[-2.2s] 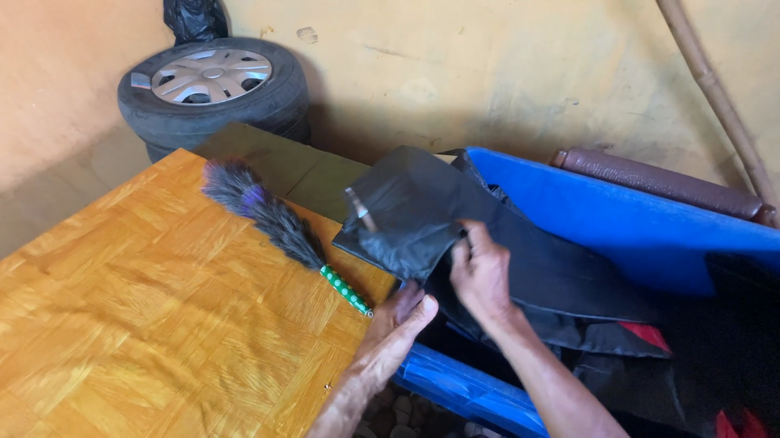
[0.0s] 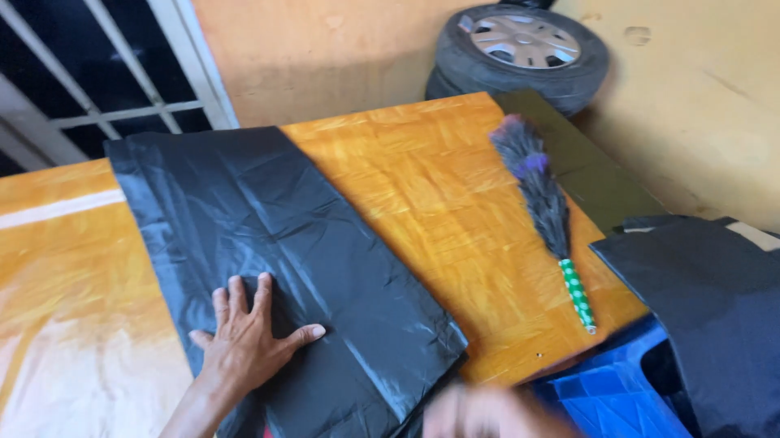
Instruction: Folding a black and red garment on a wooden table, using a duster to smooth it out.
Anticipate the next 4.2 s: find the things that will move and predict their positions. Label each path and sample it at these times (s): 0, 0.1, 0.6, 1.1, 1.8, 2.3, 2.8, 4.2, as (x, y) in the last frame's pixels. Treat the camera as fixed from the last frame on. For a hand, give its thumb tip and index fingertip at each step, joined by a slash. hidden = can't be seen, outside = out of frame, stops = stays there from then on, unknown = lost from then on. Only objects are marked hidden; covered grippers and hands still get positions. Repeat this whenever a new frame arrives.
black and red garment: (292, 280) (283, 294) (270, 308) (217, 325) (194, 322) stops
feather duster with green handle: (546, 213) (546, 213) (546, 213) (546, 213) (546, 213) (559, 213) (220, 321) (552, 246)
left hand: (323, 326)/(266, 273) (317, 334)/(263, 278) (268, 357)/(267, 308) (243, 343)/(256, 280) (244, 333)/(208, 283) (151, 322)/(98, 289) (103, 325)/(81, 300) (115, 325)/(73, 306)
right hand: (437, 389)/(434, 391) (427, 324)/(434, 309) (372, 387)/(377, 368) (354, 314)/(365, 262) (476, 275)/(500, 248) (551, 277)/(559, 251) (306, 398)/(280, 348) (558, 320)/(569, 288)

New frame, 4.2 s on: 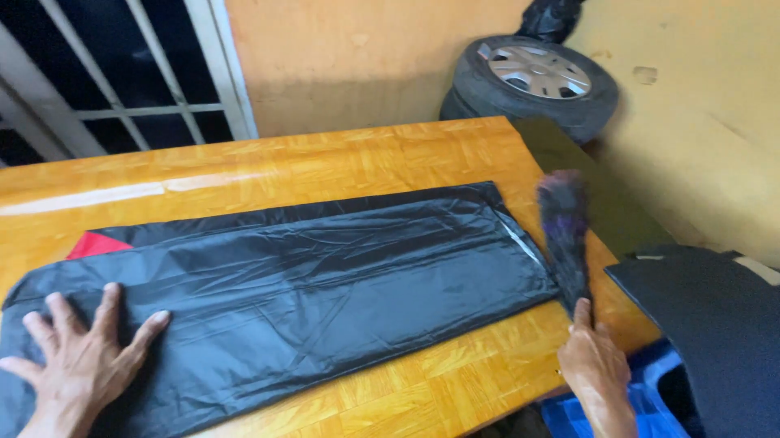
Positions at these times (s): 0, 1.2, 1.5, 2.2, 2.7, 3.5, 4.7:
black and red garment: (280, 304) (324, 302) (306, 300) (282, 309) stops
feather duster with green handle: (568, 262) (592, 264) (555, 237) (532, 240) (66, 352) (549, 268) (440, 244)
left hand: (159, 307)/(116, 287) (317, 363)/(308, 372) (301, 351)/(272, 301) (294, 345)/(240, 300) (198, 400)/(121, 336) (298, 350)/(263, 303) (296, 283)/(260, 247)
right hand: (574, 331)/(584, 302) (590, 326)/(604, 302) (548, 341)/(558, 304) (530, 327)/(538, 283) (248, 405)/(209, 382) (574, 349)/(575, 303) (476, 320)/(471, 286)

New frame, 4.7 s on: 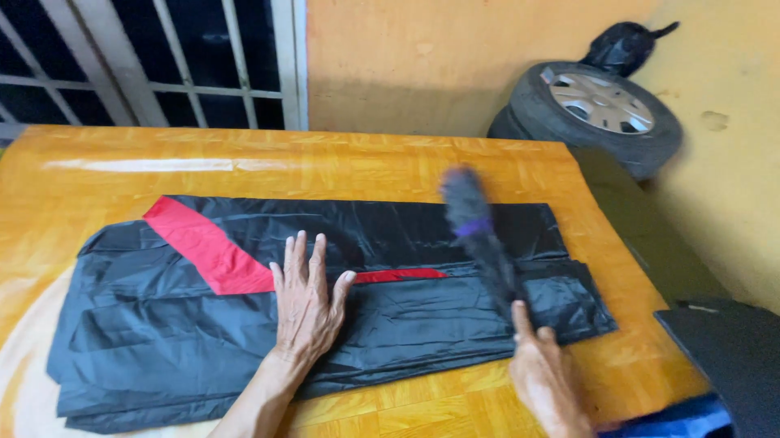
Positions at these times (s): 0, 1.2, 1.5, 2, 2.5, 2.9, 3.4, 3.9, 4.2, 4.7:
black and red garment: (341, 304) (372, 283) (375, 278) (348, 274) (348, 274) (315, 292) (323, 299) (390, 282) (376, 284) (390, 266)
feather duster with green handle: (490, 262) (621, 284) (618, 280) (623, 275) (612, 265) (614, 280) stops
left hand: (351, 278)/(323, 238) (358, 228)/(375, 215) (373, 245)/(363, 214) unknown
right hand: (519, 343)/(516, 308) (614, 351)/(637, 322) (617, 348)/(637, 318) (619, 342)/(644, 309) (625, 339)/(647, 307) (439, 241)/(433, 213) (446, 272)/(440, 277) (508, 341)/(502, 326) (574, 293)/(565, 285) (563, 271)/(556, 267)

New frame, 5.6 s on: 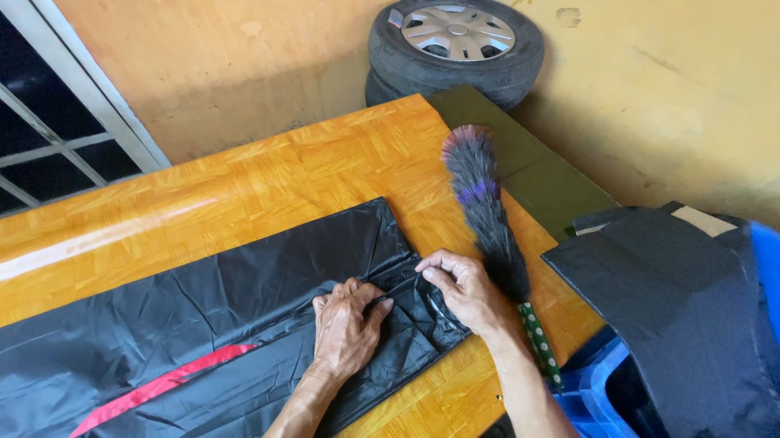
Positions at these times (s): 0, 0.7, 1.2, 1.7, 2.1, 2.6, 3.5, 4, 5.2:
black and red garment: (207, 347) (210, 346) (190, 353) (186, 359) (189, 362) (187, 350) (214, 330) (223, 330) (170, 382)
left hand: (388, 302)/(384, 301) (387, 300)/(382, 302) (386, 300)/(381, 301) (386, 299)/(380, 301) (389, 304)/(388, 277) (396, 309)/(398, 277) (376, 317)/(388, 290) (395, 314)/(400, 305) (338, 270)/(347, 251)
right hand: (426, 269)/(418, 272) (441, 298)/(433, 308) (432, 321)/(432, 312) (431, 317)/(439, 311) (445, 310)/(445, 291) (401, 332)/(414, 282) (403, 372)/(390, 363) (477, 335)/(452, 312) (388, 320)/(393, 278)

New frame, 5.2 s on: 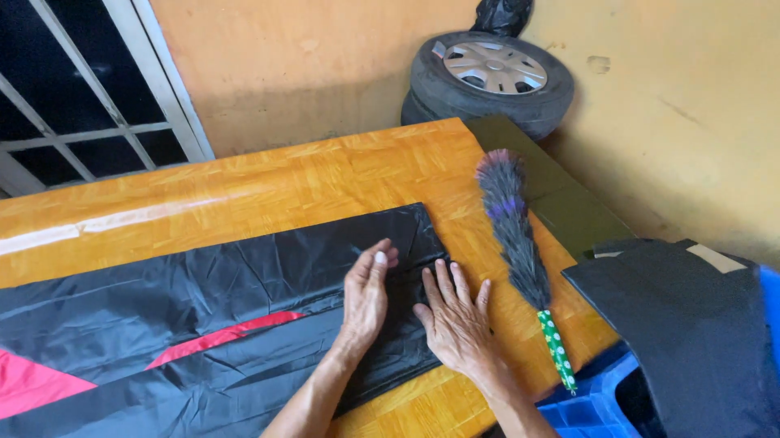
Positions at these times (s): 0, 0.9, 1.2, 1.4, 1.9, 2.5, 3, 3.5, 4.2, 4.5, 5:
black and red garment: (213, 335) (213, 335) (213, 335) (222, 348) (231, 347) (231, 356) (225, 347) (215, 343) (207, 308) (143, 315) (200, 367)
left hand: (383, 256)/(389, 243) outside outside outside outside (38, 340)/(54, 304) outside (58, 338)/(55, 285) (48, 301)/(32, 268) outside outside
right hand: (417, 310)/(425, 273) (421, 308)/(427, 273) (424, 310)/(429, 273) (427, 307)/(432, 271) (431, 299)/(435, 269) (315, 367)/(306, 330) (327, 334)/(319, 288) (323, 264)/(316, 234) (308, 230)/(321, 219) (366, 281)/(347, 276) (382, 361)/(372, 356)

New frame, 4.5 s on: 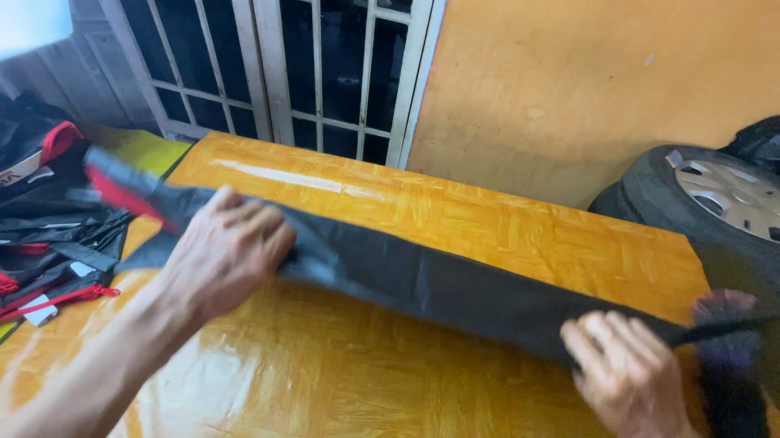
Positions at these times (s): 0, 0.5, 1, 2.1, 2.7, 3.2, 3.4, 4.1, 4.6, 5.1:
black and red garment: (402, 274) (390, 333) (387, 347) (445, 328) (460, 322) (538, 339) stops
left hand: (286, 241)/(273, 254) (285, 372)/(281, 388) (436, 337)/(433, 293) (465, 330)/(465, 282) (465, 333)/(465, 282) (465, 334)/(466, 282) (469, 343)/(468, 282) (497, 375)/(501, 308) (532, 360)/(519, 308) (641, 395)/(635, 341)
right hand: (580, 347)/(569, 332) (547, 430)/(536, 418) (443, 342)/(459, 303) (526, 301)/(550, 283) (631, 310)/(632, 304) (512, 309)/(527, 283) (546, 326)/(571, 305) (579, 370)/(608, 341) (596, 409)/(639, 385) (581, 411)/(640, 382)

